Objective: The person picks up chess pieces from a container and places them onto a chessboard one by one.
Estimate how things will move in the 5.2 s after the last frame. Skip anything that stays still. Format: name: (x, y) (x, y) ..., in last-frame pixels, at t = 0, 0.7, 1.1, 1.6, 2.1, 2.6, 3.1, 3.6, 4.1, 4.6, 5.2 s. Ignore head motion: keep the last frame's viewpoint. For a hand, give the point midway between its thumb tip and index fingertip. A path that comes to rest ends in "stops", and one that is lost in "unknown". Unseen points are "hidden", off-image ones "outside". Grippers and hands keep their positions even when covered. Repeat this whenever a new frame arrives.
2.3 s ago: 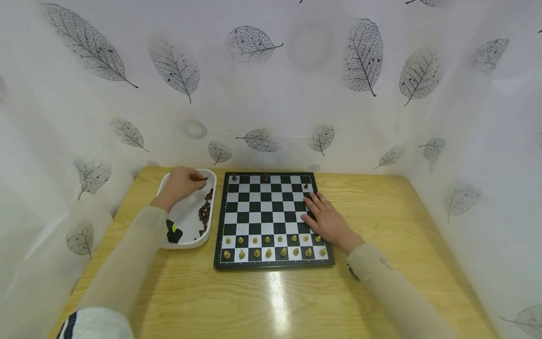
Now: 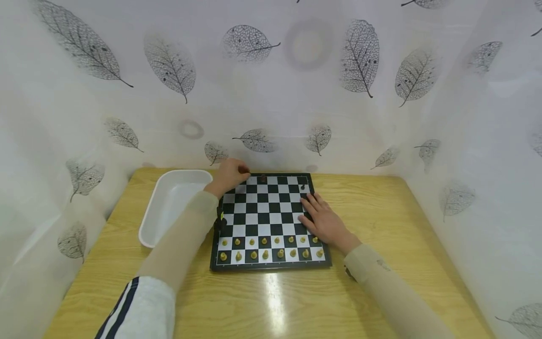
dark brown chess bishop: (246, 169) (250, 174) (251, 174) (250, 175) stops
left hand: (249, 173) (253, 176) (253, 178) (253, 179) (253, 179) (253, 179) (253, 179) (253, 179) (250, 172) (236, 161) (213, 168)

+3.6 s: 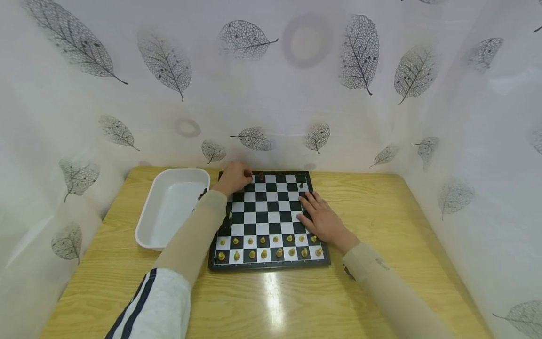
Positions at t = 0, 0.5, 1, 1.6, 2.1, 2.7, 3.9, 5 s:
left hand: (251, 178) (247, 170) (234, 160) (211, 167) (200, 178) (198, 191) (202, 199) (198, 193)

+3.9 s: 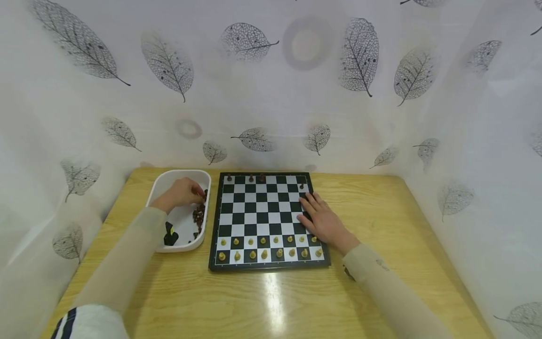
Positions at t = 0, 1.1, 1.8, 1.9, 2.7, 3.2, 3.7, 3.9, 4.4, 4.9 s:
dark brown chess knight: (203, 197) (198, 192) (194, 188) (193, 187) (190, 184) (190, 183) (190, 183) (191, 181) (193, 174) (205, 167)
left hand: (203, 199) (199, 194) (199, 192) (198, 192) (196, 189) (198, 186) (199, 187) (198, 184) (201, 177) (213, 168)

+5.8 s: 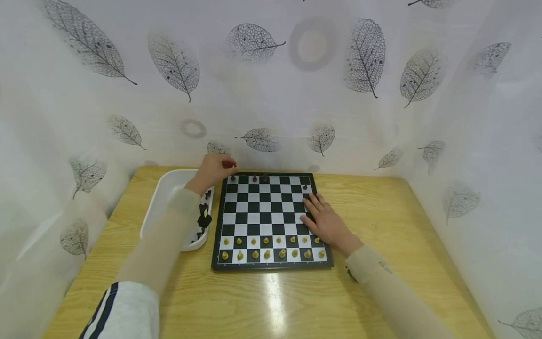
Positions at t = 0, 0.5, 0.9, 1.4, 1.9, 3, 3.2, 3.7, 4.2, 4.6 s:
dark brown chess knight: (229, 165) (238, 167) (239, 171) (240, 173) (242, 175) stops
left hand: (236, 167) (244, 171) (244, 174) (245, 176) (245, 177) (242, 166) (238, 159) (226, 159) (210, 177) (203, 195)

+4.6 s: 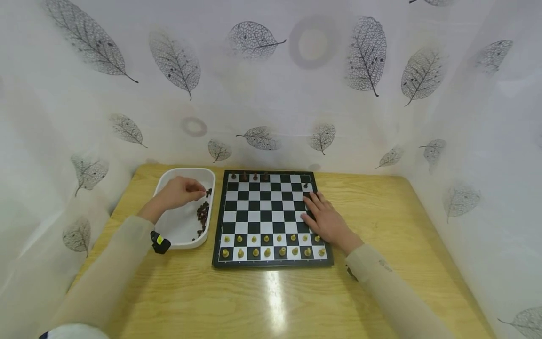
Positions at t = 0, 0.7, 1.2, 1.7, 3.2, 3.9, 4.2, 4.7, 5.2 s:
dark brown chess rook: hidden (201, 212) (200, 210) (200, 209) (198, 178) (225, 167) (238, 165) (259, 165) (277, 165)
left hand: (204, 193) (200, 209) (199, 211) (198, 213) (200, 182) (227, 169) (240, 167) (262, 168) (280, 169)

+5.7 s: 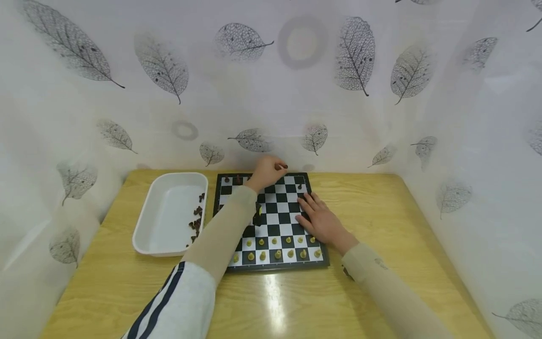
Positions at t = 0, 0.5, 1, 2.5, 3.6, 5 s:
dark brown chess rook: (284, 167) (291, 171) (299, 176) stops
left hand: (287, 168) (294, 173) (302, 177) (291, 163) (211, 175) (195, 205)

